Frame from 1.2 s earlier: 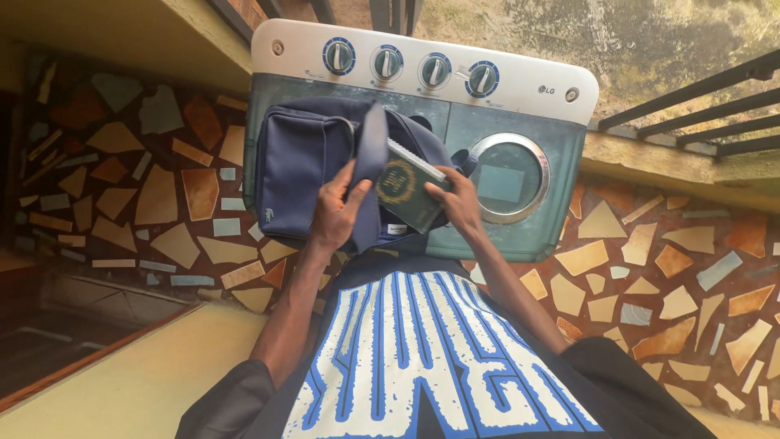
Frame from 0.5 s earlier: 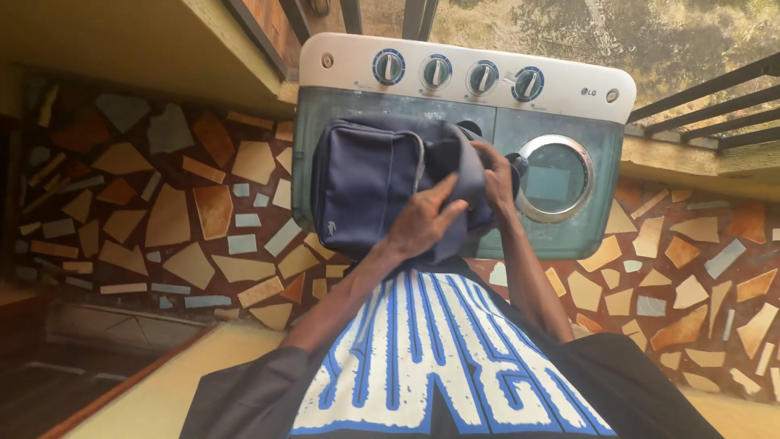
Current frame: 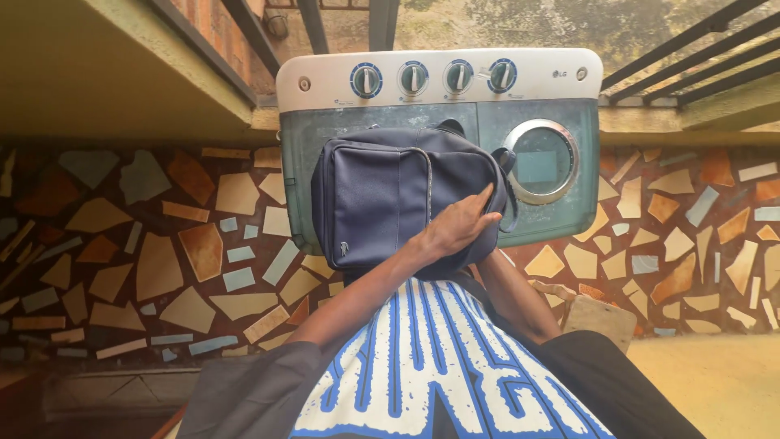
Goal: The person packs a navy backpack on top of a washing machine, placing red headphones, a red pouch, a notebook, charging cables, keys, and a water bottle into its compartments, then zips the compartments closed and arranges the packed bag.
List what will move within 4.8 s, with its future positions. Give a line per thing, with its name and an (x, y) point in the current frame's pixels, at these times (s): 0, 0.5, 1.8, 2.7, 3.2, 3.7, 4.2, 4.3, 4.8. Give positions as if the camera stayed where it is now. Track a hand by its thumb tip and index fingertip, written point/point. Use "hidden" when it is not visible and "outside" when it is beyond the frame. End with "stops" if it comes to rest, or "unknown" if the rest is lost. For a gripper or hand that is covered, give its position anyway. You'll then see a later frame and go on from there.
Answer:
navy backpack: (408, 199) (423, 199) (439, 157) (449, 182) (455, 182) (480, 180) (451, 166) (442, 159) (448, 161)
left hand: (495, 216)/(490, 188) (433, 136)/(428, 115) (340, 171)/(345, 159) (339, 171)/(333, 163) (487, 184)/(490, 172) (468, 183)/(454, 171) (426, 186)/(396, 152) (395, 185)/(368, 152) (407, 171)/(381, 158)
right hand: (438, 199)/(430, 189) (477, 273)/(475, 258) (533, 185)/(518, 179) (565, 189)/(573, 208) (518, 184)/(527, 211) (555, 130)/(554, 118) (507, 147)/(498, 151) (518, 133)/(503, 138) (516, 123)/(503, 127)

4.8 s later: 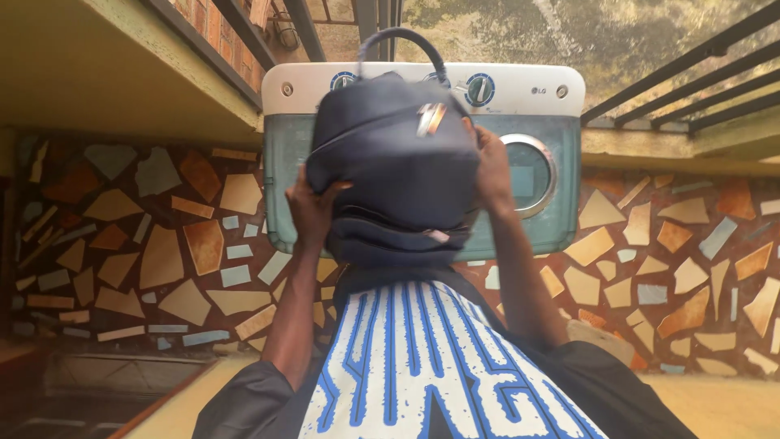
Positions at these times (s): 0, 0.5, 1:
left hand: (351, 178)/(327, 165) (355, 135)/(335, 146) (398, 132)/(364, 87)
right hand: (458, 136)/(450, 139) (459, 119)/(465, 123) (431, 147)/(463, 130)

